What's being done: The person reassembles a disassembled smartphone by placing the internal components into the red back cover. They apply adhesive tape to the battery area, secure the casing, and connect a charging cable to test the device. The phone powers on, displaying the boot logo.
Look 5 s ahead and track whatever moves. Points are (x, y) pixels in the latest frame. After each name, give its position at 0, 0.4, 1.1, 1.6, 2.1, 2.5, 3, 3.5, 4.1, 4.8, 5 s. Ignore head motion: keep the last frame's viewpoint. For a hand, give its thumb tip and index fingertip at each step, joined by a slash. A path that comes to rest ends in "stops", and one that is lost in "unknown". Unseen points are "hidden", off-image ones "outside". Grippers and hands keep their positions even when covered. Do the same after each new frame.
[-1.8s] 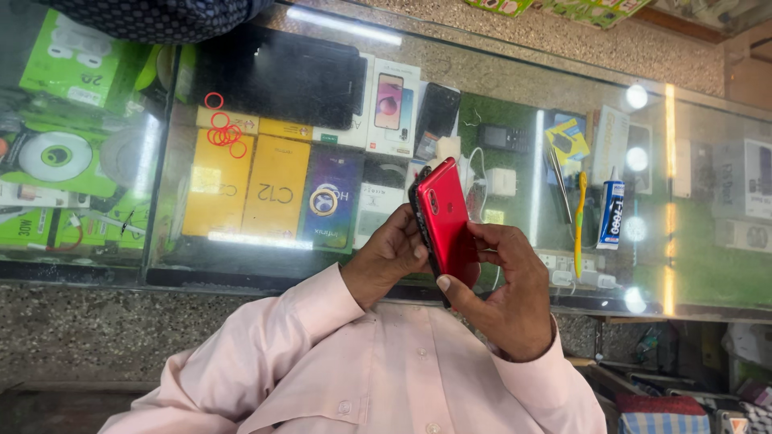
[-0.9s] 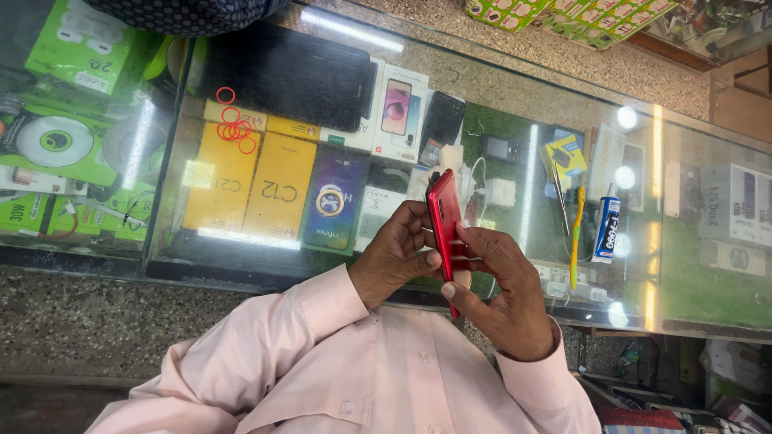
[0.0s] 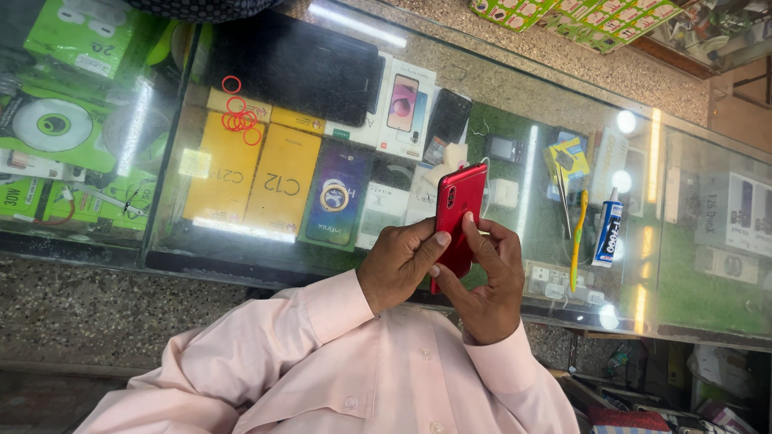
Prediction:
red smartphone: (457, 224) (465, 258) (457, 271) (469, 282) (451, 284) (438, 299) (431, 283) (405, 290) (410, 302) (435, 300) (435, 298)
printed screen protective film: hidden hidden hidden (474, 276) (454, 279) hidden hidden hidden hidden (439, 294) (436, 291)
left hand: (445, 234)/(460, 228) (442, 253)/(437, 264) (433, 270)/(439, 263) (444, 326)/(492, 260) (423, 314)/(474, 264) (414, 325)/(466, 287) (415, 294)/(423, 279) (398, 287)/(401, 274) (421, 320)/(422, 295) (409, 304)/(415, 287) (402, 308)/(402, 287)
right hand: (436, 270)/(466, 217) (513, 229)/(491, 239) (485, 273)/(488, 261) (501, 267)/(501, 235) (491, 284)/(483, 262) (477, 293)/(462, 284) (451, 283)/(448, 271) (418, 304)/(427, 296) (428, 311)/(436, 290) (450, 316)/(468, 277) (483, 314)/(469, 291)

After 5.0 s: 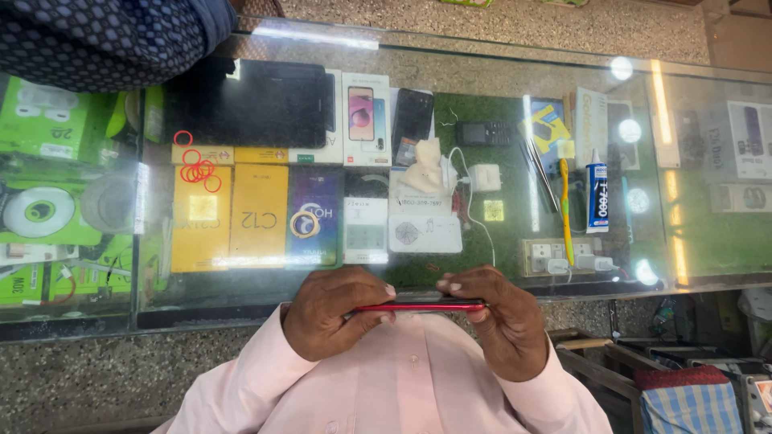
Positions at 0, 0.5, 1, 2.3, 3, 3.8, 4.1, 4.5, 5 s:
red smartphone: (420, 304) (457, 274) (460, 273) (425, 299) (388, 294) (404, 305) (394, 302) (400, 299) (403, 301)
printed screen protective film: (420, 297) (457, 268) (460, 268) hidden hidden hidden hidden (405, 293) (407, 295)
left hand: (390, 319)/(385, 298) (417, 288)/(417, 268) (422, 278)/(423, 262) (416, 309)/(414, 289) (382, 303)/(385, 283) (407, 321)/(404, 297) (409, 325)/(403, 292) (402, 328)/(395, 302) (388, 329)/(380, 306)
right hand: (469, 312)/(454, 290) (508, 287)/(489, 257) (508, 289)/(493, 261) (451, 306)/(439, 286) (418, 302)/(417, 285) (413, 307)/(416, 282) (428, 301)/(424, 281) (444, 299)/(441, 282) (457, 308)/(455, 286)

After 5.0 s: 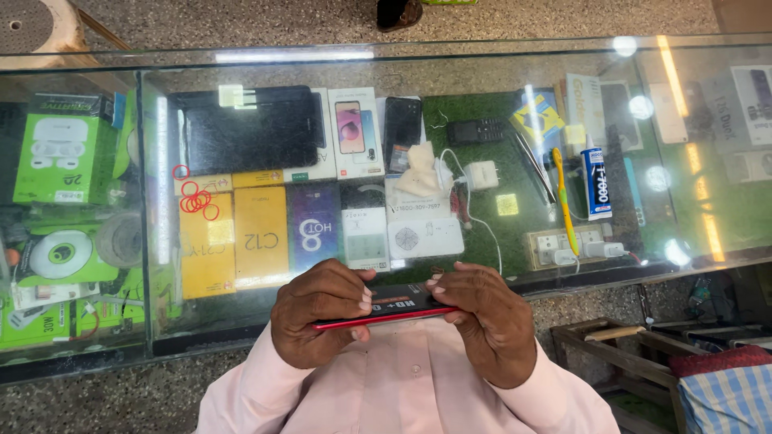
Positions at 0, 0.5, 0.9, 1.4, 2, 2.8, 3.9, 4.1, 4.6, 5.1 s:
red smartphone: (388, 309) (388, 308) (406, 289) (406, 275) (407, 290) (408, 310) (411, 318) (410, 315) (390, 274) (400, 299)
printed screen protective film: (392, 303) (391, 303) (406, 284) hidden hidden hidden hidden hidden hidden hidden
left hand: (376, 337)/(365, 316) (362, 337)/(353, 314) (384, 312)/(378, 289) (394, 292)/(394, 280) (384, 296)/(400, 276) (407, 332)/(410, 298) (412, 340)/(409, 303) (409, 338)/(407, 303) (353, 281)/(344, 250) (399, 307)/(401, 290)
right hand: (444, 310)/(439, 288) (454, 319)/(440, 295) (457, 305)/(451, 285) (451, 289)/(468, 241) (425, 295)/(424, 278) (423, 311)/(422, 296) (425, 313)/(417, 298) (423, 309)/(419, 296) (431, 284)/(431, 272) (410, 302)/(412, 282)

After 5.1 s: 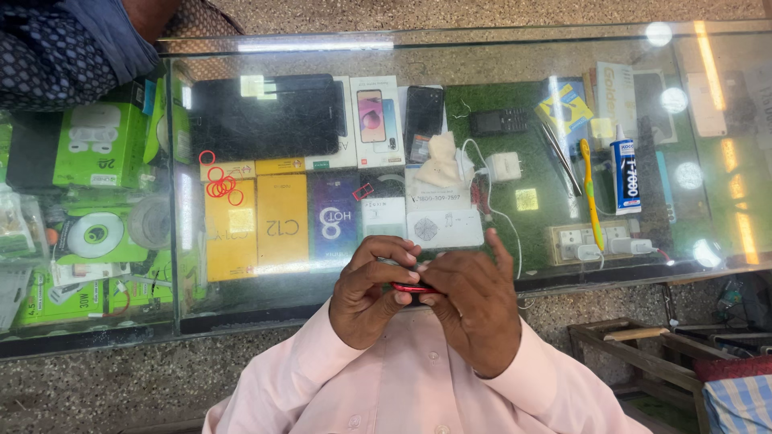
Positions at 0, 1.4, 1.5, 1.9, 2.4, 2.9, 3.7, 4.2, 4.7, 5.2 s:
red smartphone: (413, 291) (397, 245) (408, 240) (448, 233) (439, 228) (438, 243) (455, 271) (445, 264) (340, 249) (338, 261)
small red SIM tray: (363, 192) (363, 192) (363, 192) (363, 192) (363, 192) (363, 192) (363, 192) (363, 192) (363, 192) (391, 234)
printed screen protective film: hidden hidden hidden (448, 233) (437, 231) (438, 248) (460, 269) (449, 262) (342, 249) (365, 284)
left hand: (411, 298)/(414, 281) (326, 238)/(339, 230) (337, 229)/(348, 219) (399, 205)/(408, 179) (406, 224)/(387, 185) (405, 241)/(390, 223) (454, 281)/(447, 213) (451, 293)/(449, 214) (348, 268)/(349, 210) (334, 307)/(342, 246)
right hand: (423, 294)/(425, 274) (461, 265)/(454, 248) (459, 263)/(459, 245) (482, 259)/(472, 246) (489, 261)/(486, 242) (491, 263)/(490, 243) (467, 254)/(450, 245) (461, 249)/(441, 239) (399, 218)/(391, 201) (382, 202)/(374, 201)

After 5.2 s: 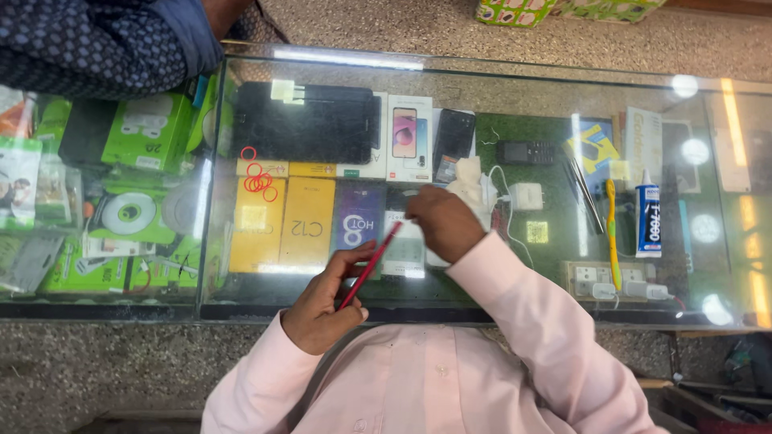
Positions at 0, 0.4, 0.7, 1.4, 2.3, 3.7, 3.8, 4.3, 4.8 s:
red smartphone: (369, 268) (403, 319) (400, 326) (398, 325) (415, 288) (393, 210) (397, 210) (427, 215) (423, 215)
small red SIM tray: (422, 246) (444, 292) (443, 306) hidden hidden hidden hidden hidden hidden
printed screen protective film: (391, 294) (404, 323) (400, 328) (398, 328) (416, 290) (603, 404) (593, 396) hidden hidden
left hand: (360, 311)/(374, 254) (369, 337)/(406, 321) (377, 338)/(411, 327) (379, 338)/(411, 325) (391, 304)/(423, 275) (354, 207)/(409, 187) (362, 207)/(413, 188) (402, 214)/(435, 189) (405, 220)/(425, 182)
right hand: (414, 217)/(407, 215) (455, 292)/(456, 284) (451, 303)/(455, 300) (452, 311)/(448, 303) (470, 274)/(471, 247) (629, 370)/(643, 362) (615, 391)/(648, 378) (572, 316)/(579, 316) (599, 304)/(603, 300)

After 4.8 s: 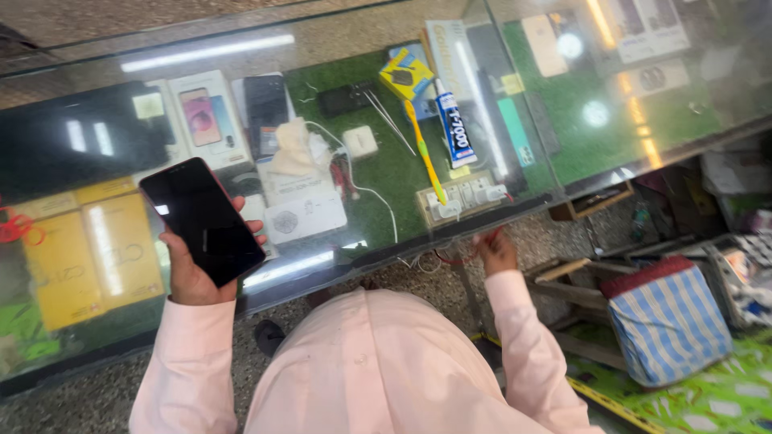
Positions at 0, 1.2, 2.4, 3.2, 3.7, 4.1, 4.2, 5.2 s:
red smartphone: (203, 222) (247, 243) (293, 230) (221, 211) (221, 214) (218, 218) (212, 217) (180, 235)
red charging cable: (464, 257) (459, 258) (486, 281) (444, 295) (429, 299) (430, 300) (431, 297) (432, 290)
left hand: (158, 239)/(204, 184) (206, 261)/(267, 206) (249, 276)/(333, 197) (166, 221)/(216, 166) (138, 226)/(201, 171) (136, 229)/(204, 173) (130, 232)/(203, 174) (120, 276)/(213, 192)
right hand: (472, 232)/(475, 227) (532, 248)/(557, 192) (436, 256)/(415, 253) (341, 265)/(334, 243) (296, 273)/(303, 262) (281, 278)/(286, 262) (282, 276)/(288, 260) (280, 275)/(284, 265)

